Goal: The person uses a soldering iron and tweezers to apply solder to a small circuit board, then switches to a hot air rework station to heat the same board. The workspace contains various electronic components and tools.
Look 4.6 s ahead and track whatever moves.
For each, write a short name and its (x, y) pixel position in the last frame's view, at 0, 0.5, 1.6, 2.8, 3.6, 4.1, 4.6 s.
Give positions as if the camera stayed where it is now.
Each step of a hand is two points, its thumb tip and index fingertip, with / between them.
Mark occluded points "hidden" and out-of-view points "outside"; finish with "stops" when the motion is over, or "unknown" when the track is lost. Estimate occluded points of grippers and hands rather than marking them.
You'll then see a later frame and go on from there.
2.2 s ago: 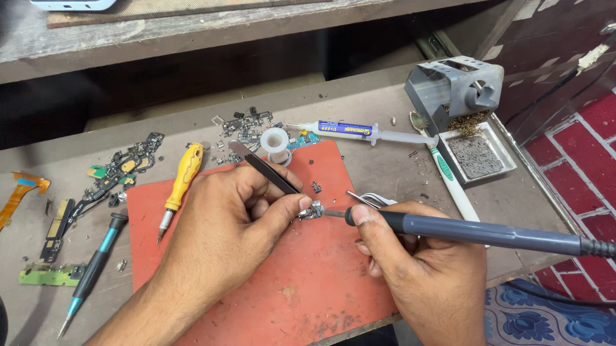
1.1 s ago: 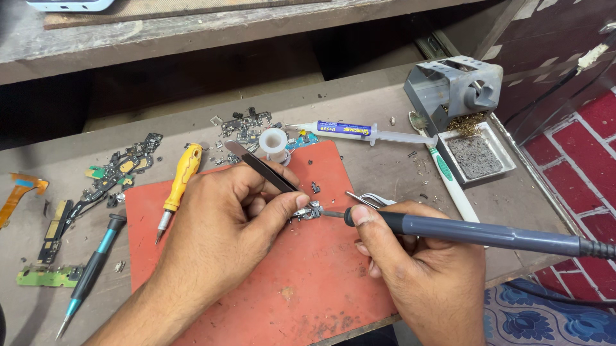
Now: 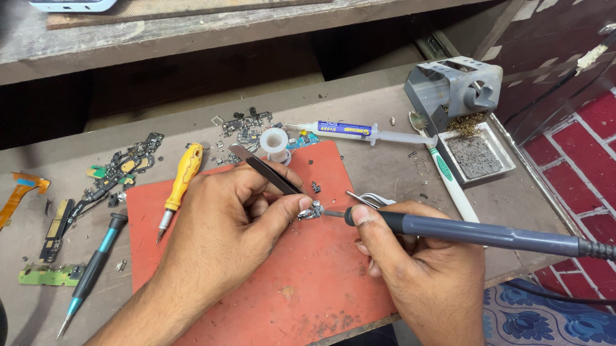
black tweezers: (270, 175) (280, 184) (277, 177) stops
left hand: (297, 203)/(292, 197) (308, 205)/(292, 207) (304, 205)/(295, 202) (304, 203)/(297, 203) (305, 204)/(300, 201) (304, 204)/(301, 200) (304, 204)/(288, 209)

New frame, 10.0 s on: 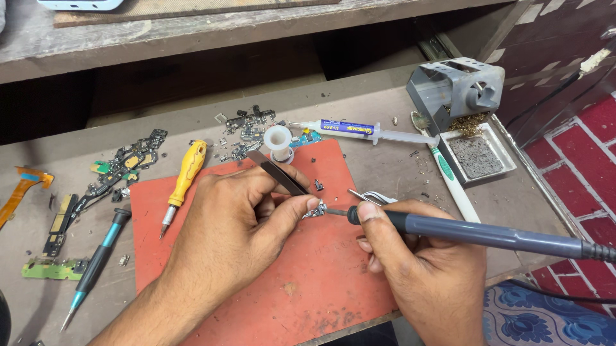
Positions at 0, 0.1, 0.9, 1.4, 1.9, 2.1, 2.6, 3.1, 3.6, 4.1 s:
blue-grey soldering iron: (466, 232) (466, 232) (465, 233) (466, 232) (481, 237) (480, 222) (465, 211) stops
right hand: (366, 211)/(364, 220) (367, 211)/(365, 220) (366, 212)/(365, 220) (366, 212)/(365, 220) (389, 210)/(382, 196) (390, 204)/(381, 197) (373, 208)/(372, 199) stops

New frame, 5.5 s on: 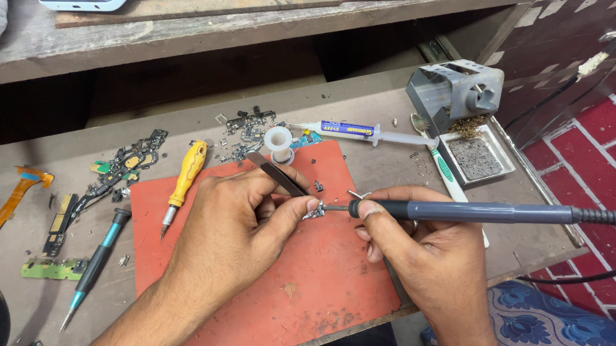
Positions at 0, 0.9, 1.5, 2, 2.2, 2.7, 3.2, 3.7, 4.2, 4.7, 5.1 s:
left hand: (306, 204)/(303, 200) (307, 206)/(299, 201) (307, 206)/(298, 201) (307, 205)/(297, 203) (308, 206)/(299, 201) (306, 206)/(299, 201) (306, 205)/(299, 203) (304, 203)/(292, 201) (297, 213)/(273, 212) (306, 206)/(281, 202) (306, 206)/(284, 203)

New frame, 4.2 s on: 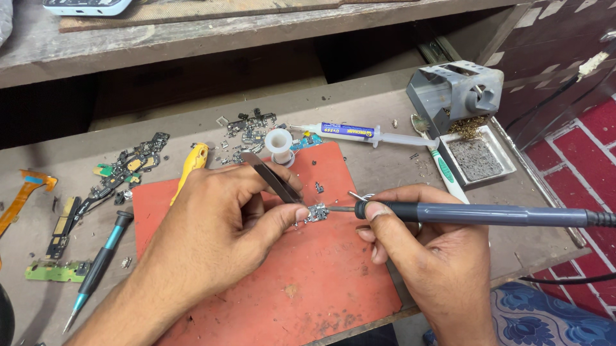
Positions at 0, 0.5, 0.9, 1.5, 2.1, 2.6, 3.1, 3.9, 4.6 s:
black tweezers: (273, 182) (280, 177) (283, 176) (282, 178) (284, 181) (284, 179) (288, 186) (276, 181) (288, 189)
small dark circuit board: (313, 214) (313, 211) (314, 211) (316, 210) (315, 212) (320, 234) (320, 235) (314, 228) (323, 226)
left hand: (298, 214)/(274, 213) (307, 207)/(283, 204) (307, 207)/(285, 204) (308, 210)/(280, 207) (306, 209)/(285, 206) (307, 195)/(275, 204) (298, 206)/(299, 200) (276, 207)/(294, 189) (292, 215)/(285, 205)

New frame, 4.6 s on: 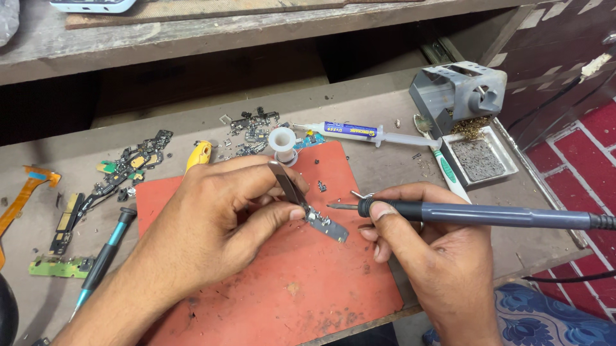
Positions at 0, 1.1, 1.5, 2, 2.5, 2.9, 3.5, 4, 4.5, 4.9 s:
blue-grey soldering iron: (472, 214) (474, 216) (472, 217) (472, 216) (469, 216) (469, 217) (444, 212) (443, 234) (442, 244) (443, 242)
black tweezers: (291, 188) (298, 199) (293, 193) (274, 174) (280, 182) (279, 178) (275, 175) stops
small dark circuit board: (325, 225) (334, 220) (331, 213) (325, 211) stops
left hand: (295, 214)/(288, 204) (305, 223)/(302, 202) (303, 217)/(299, 202) (291, 199)/(288, 186) (291, 205)/(289, 196) (291, 203)/(273, 209) stops
right hand: (379, 209)/(376, 200) (380, 209)/(377, 200) (380, 210)/(377, 201) (379, 209)/(377, 200) (377, 211)/(374, 202) (376, 211)/(373, 202) (351, 208)/(353, 208) (349, 216)/(351, 221) (350, 218)/(353, 230) (350, 218)/(353, 230)

